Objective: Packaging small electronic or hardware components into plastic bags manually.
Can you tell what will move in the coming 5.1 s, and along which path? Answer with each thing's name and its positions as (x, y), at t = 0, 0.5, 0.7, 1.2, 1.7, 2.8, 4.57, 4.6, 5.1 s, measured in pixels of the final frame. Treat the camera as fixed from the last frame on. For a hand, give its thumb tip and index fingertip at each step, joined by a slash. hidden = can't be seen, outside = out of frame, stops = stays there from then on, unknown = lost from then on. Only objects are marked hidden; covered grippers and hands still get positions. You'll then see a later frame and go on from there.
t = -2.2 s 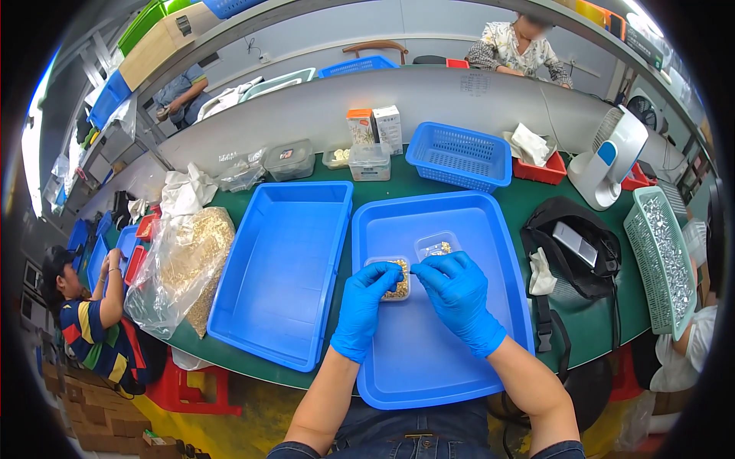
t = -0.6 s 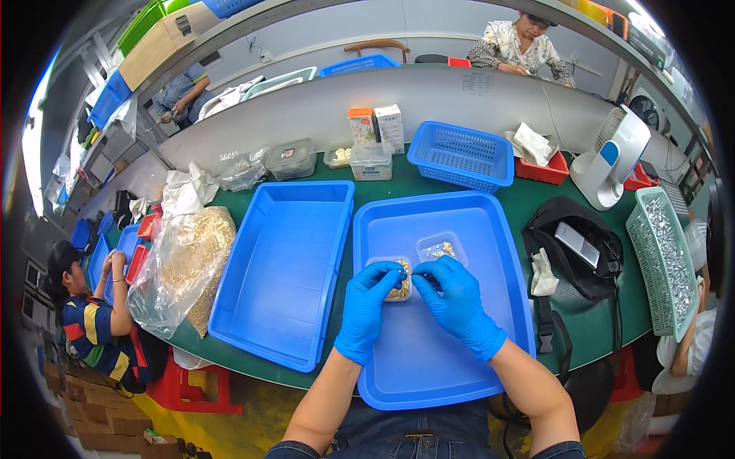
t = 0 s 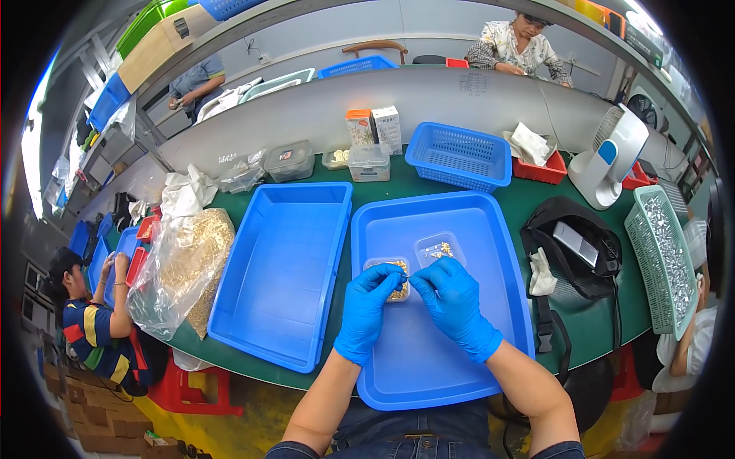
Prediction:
thin dark metal pin tool: (411, 277) (414, 274) (410, 277) (398, 284) hidden hidden (407, 276) (407, 276) (414, 277)
left hand: (396, 277)/(400, 269) (395, 273)/(399, 265) (395, 278)/(399, 269) (387, 265)/(398, 248) (385, 264)/(398, 245) (389, 285)/(388, 276) (395, 280)/(393, 260) stops
right hand: (417, 282)/(420, 275) (415, 280)/(418, 272) (415, 281)/(418, 275) (419, 277)/(417, 273) (427, 267)/(429, 266) (434, 266)/(440, 268) (415, 284)/(414, 275) stops

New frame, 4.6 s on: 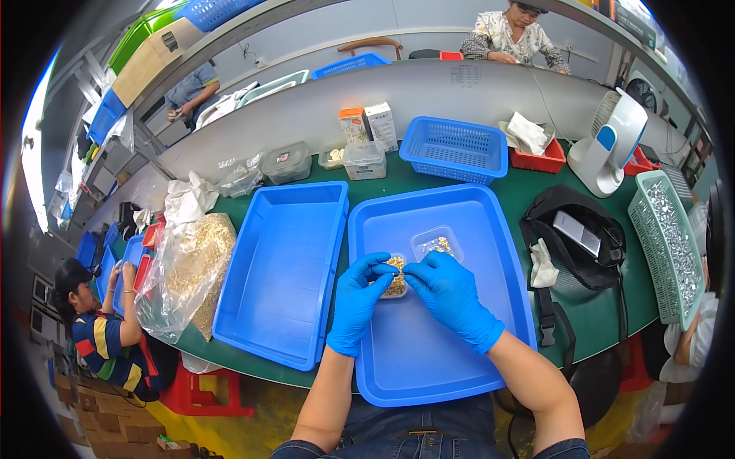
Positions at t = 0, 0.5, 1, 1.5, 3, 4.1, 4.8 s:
left hand: (391, 276)/(388, 257) (393, 277)/(389, 256) (391, 276)/(386, 251) (360, 264)/(388, 238) (389, 277)/(387, 270) (389, 269)/(393, 263) (390, 273)/(390, 259)
right hand: (411, 280)/(410, 270) (410, 279)/(414, 275) (412, 277)/(413, 269) (416, 269)/(413, 263) (474, 224)/(473, 217) (418, 272)/(413, 265) (421, 271)/(417, 264)

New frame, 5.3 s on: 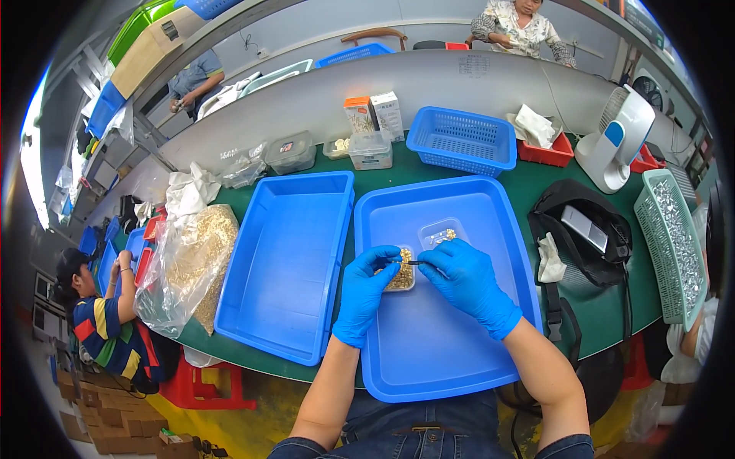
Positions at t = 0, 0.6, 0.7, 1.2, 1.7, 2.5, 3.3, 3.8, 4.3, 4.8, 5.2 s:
left hand: (399, 268)/(397, 251) (401, 266)/(397, 241) (396, 259)/(393, 236) (371, 248)/(398, 232) (387, 251)/(406, 237) (401, 251)/(411, 237) (404, 258)/(404, 257) (404, 256)/(407, 251) (392, 258)/(399, 249) (396, 263)/(401, 252) (400, 264)/(399, 248)
right hand: (427, 266)/(425, 260) (423, 264)/(426, 258) (426, 260)/(429, 255) (420, 267)/(416, 261) (436, 255)/(440, 252) (451, 250)/(458, 252) (447, 260)/(451, 252) (436, 264)/(431, 255) (426, 261)/(425, 254) stops

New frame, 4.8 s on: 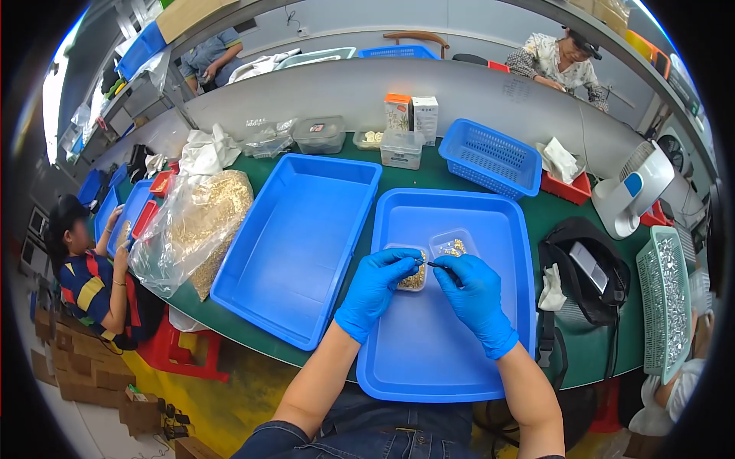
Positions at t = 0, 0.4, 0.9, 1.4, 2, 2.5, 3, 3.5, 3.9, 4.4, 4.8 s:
left hand: (410, 263)/(417, 253) (414, 265)/(416, 249) (415, 267)/(415, 248) (417, 270)/(418, 250) (413, 265)/(418, 264) (401, 248)/(417, 233) (399, 250)/(423, 234) (410, 247)/(427, 237) (412, 248)/(426, 236) (418, 250)/(423, 235) (433, 259)/(433, 246)
right hand: (439, 271)/(439, 264) (439, 271)/(439, 262) (439, 272)/(439, 262) (436, 272)/(439, 267) (436, 272)/(439, 267) (433, 272)/(431, 267) (435, 271)/(431, 265) (447, 264)/(449, 261) (455, 261)/(459, 263) (456, 261)/(460, 262) (476, 260)/(477, 259)

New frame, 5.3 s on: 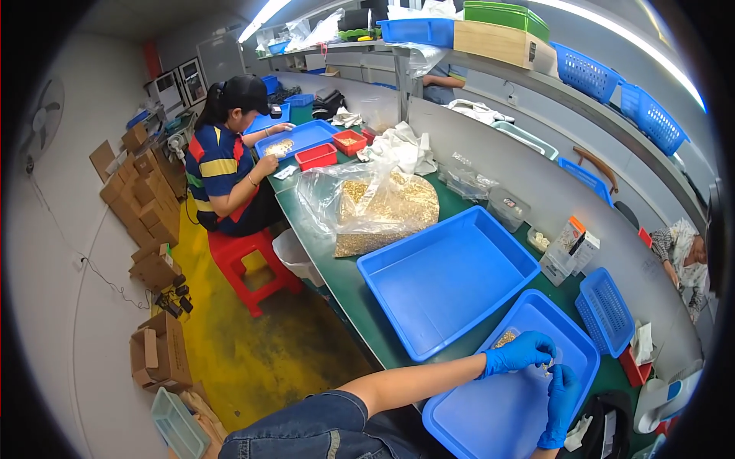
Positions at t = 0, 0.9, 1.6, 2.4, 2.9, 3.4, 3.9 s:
left hand: (549, 360)/(552, 358) (527, 347)/(526, 344) (517, 349)/(516, 347) (525, 352)/(528, 350) (526, 357)/(533, 350) (530, 356)/(539, 343) (532, 358)/(543, 343)
right hand: (557, 367)/(549, 372) (561, 369)/(562, 368) (540, 370)/(543, 367) stops

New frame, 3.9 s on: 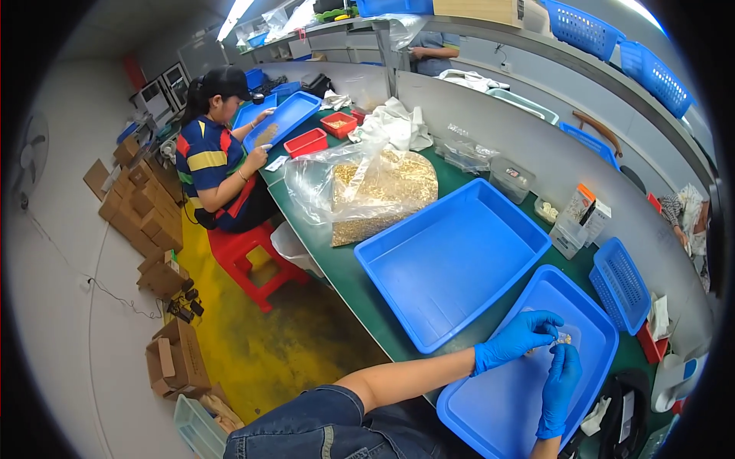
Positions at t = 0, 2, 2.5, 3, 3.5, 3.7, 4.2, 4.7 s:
left hand: (550, 341)/(560, 325) (550, 326)/(556, 319) (550, 327)/(552, 318) (522, 337)/(525, 329) (539, 334)/(541, 330) (547, 339)/(547, 339) (550, 338)/(550, 339) (556, 344)/(556, 345)

